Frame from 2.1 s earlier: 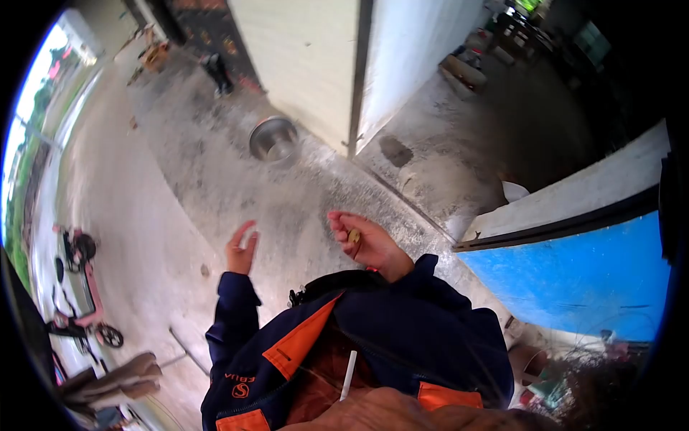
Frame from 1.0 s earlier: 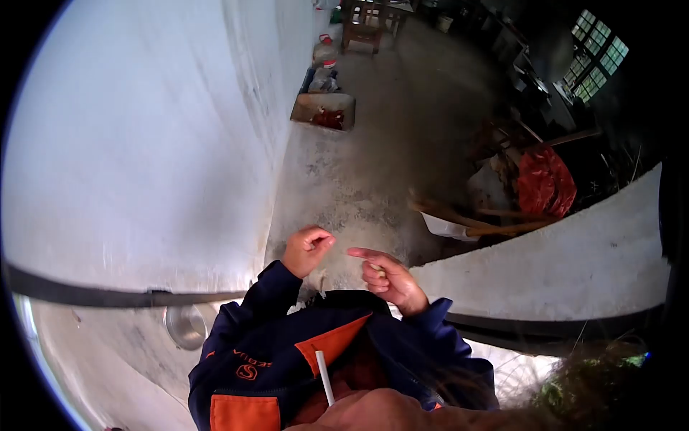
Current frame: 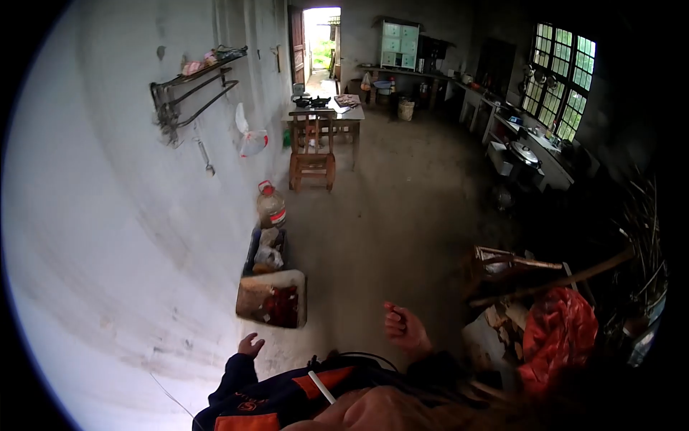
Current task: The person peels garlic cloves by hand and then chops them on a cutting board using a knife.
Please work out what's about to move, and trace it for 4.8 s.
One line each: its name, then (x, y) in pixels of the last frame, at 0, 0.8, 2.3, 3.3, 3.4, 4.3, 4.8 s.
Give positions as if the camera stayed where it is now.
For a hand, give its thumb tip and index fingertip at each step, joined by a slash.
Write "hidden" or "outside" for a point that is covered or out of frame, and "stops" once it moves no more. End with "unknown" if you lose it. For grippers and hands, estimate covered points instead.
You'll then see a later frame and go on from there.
garlic clove: hidden hidden hidden (347, 98) (347, 96) (350, 82) (352, 80)
left hand: (264, 342)/(255, 336) (335, 177)/(333, 182) (363, 110)/(361, 111) (358, 100)/(355, 102) (358, 100)/(355, 102) (349, 82)/(349, 83) (351, 79)/(351, 80)
right hand: (397, 311)/(390, 309) (399, 155)/(396, 154) (378, 98)/(377, 98) (347, 96)/(346, 98) (348, 95)/(346, 96) (352, 82)/(351, 80) (353, 79)/(352, 79)

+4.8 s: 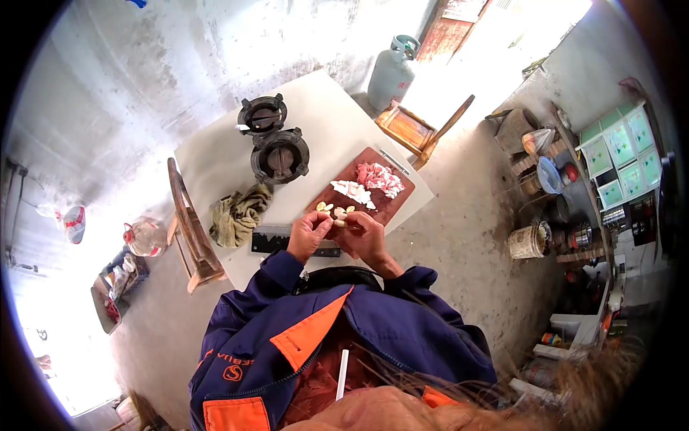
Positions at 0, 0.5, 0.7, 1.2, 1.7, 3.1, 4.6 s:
garlic clove: (339, 223) (333, 223) (335, 225) (345, 227) (343, 226) (343, 235) (343, 241)
left hand: (331, 219)/(334, 221) (326, 223)/(329, 223) (332, 227)/(334, 223) (339, 229)/(340, 225) (337, 228)/(337, 225) (328, 235)/(329, 237) (327, 237)/(329, 236)
right hand: (342, 227)/(345, 219) (337, 229)/(336, 225) (337, 231)/(339, 225) (345, 235)/(352, 223) (342, 230)/(348, 222) (340, 239)/(343, 237) (347, 243)/(341, 242)

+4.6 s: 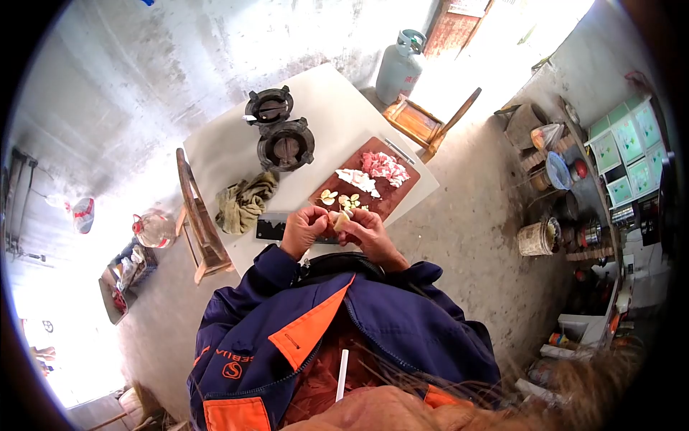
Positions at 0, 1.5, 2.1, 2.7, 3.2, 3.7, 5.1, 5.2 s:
garlic clove: (341, 221) (342, 203) (344, 205) (342, 204) (342, 204) (338, 212) hidden hidden
left hand: (325, 217)/(328, 216) (331, 209)/(334, 210) (336, 212)/(336, 214) (332, 209)/(333, 210) (330, 208)/(335, 210) (332, 212)/(334, 214) (280, 254)/(283, 249) (280, 254)/(283, 249)
right hand: (345, 222)/(339, 221) (346, 202)/(340, 200) (346, 205)/(342, 203) (346, 204)/(339, 200) (346, 205)/(340, 202) (343, 208)/(339, 209) (334, 192)/(333, 191) (333, 191)/(334, 192)

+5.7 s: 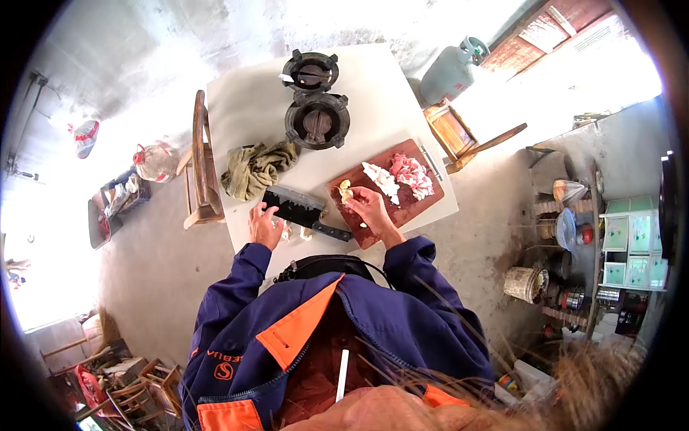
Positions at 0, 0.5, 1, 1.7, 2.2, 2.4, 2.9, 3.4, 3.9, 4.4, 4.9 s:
garlic clove: (348, 195) (331, 219) (330, 227) (326, 226) (326, 238) (327, 242) (325, 244) (343, 227) (381, 213) hidden hidden
left hand: (282, 220)/(278, 212) (328, 227)/(333, 214) (326, 231)/(329, 223) (318, 228)/(321, 222) (322, 240)/(321, 238) (321, 242)/(321, 241) (313, 239)/(319, 238) (319, 230)/(323, 233) (287, 234)/(287, 240) (289, 232)/(290, 231) (285, 233)/(284, 232)
right hand: (347, 201)/(346, 194) (333, 227)/(333, 214) (335, 232)/(335, 224) (329, 233)/(330, 223) (334, 246)/(332, 236) (333, 248)/(330, 239) (328, 249)/(326, 241) (352, 230)/(348, 227) (379, 207)/(381, 208) (385, 200)/(386, 198) (310, 230)/(306, 226)

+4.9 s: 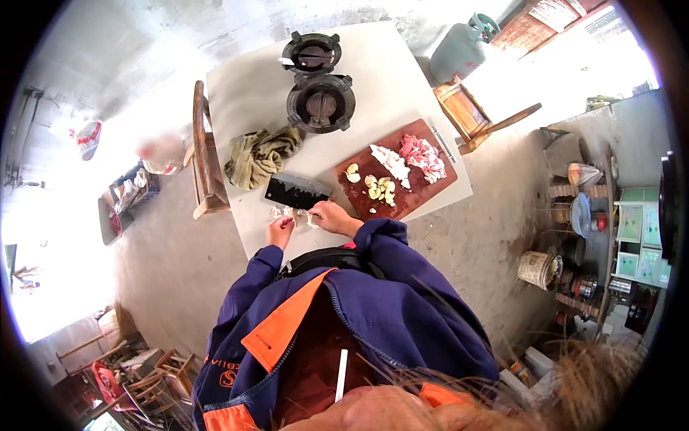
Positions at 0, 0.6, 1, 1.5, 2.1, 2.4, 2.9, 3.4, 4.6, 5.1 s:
garlic clove: hidden (366, 179) (367, 182) (333, 212) (339, 233) (322, 236) (306, 235) (309, 231) (332, 246) (327, 223)
left hand: (291, 221)/(291, 220) (271, 226)/(269, 221) (277, 222)/(279, 211) (322, 219)/(330, 208) (324, 234)/(330, 225) (308, 237)/(317, 230) (304, 242)/(311, 235) (303, 236)/(311, 231) (319, 243)/(327, 240) (322, 232)/(328, 227)
right hand: (317, 218)/(313, 214) (368, 178)/(372, 175) (366, 182)/(369, 180) (338, 216)/(337, 204) (346, 236)/(338, 224) (332, 240)/(326, 229) (320, 244)/(316, 237) (322, 240)/(317, 225) (339, 243)/(326, 239) (330, 227)/(332, 216)

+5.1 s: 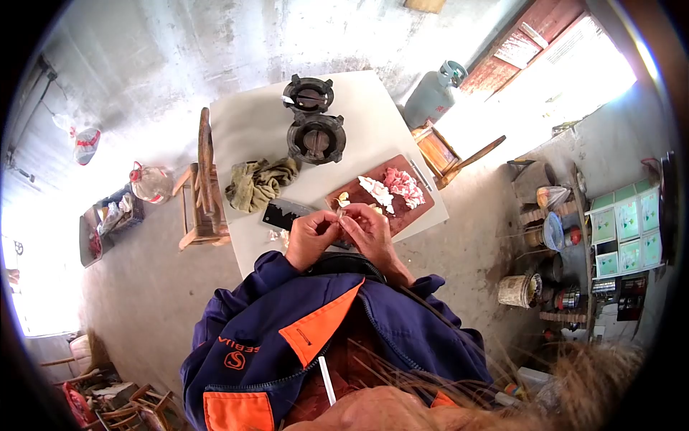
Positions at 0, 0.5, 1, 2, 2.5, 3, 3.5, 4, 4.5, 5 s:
garlic clove: (342, 215) (347, 217) (350, 224) (368, 216) (364, 218) (367, 219) (369, 229) (378, 217) (370, 212) hidden
left hand: (338, 224)/(342, 220) (330, 211)/(337, 213) (341, 216)/(346, 221) (335, 214)/(341, 218) (354, 222)/(357, 218) (354, 219)/(357, 219) (358, 224)/(359, 225) (347, 221)/(352, 223) (304, 239)/(305, 238) (301, 240)/(298, 239)
right hand: (346, 217)/(346, 209) (356, 217)/(351, 213) (356, 228)/(355, 221) (377, 215)/(376, 210) (366, 221)/(366, 216) (371, 221)/(373, 215) (365, 233)/(364, 221) (384, 212)/(379, 210) (373, 210)/(373, 208) (351, 207)/(350, 201)

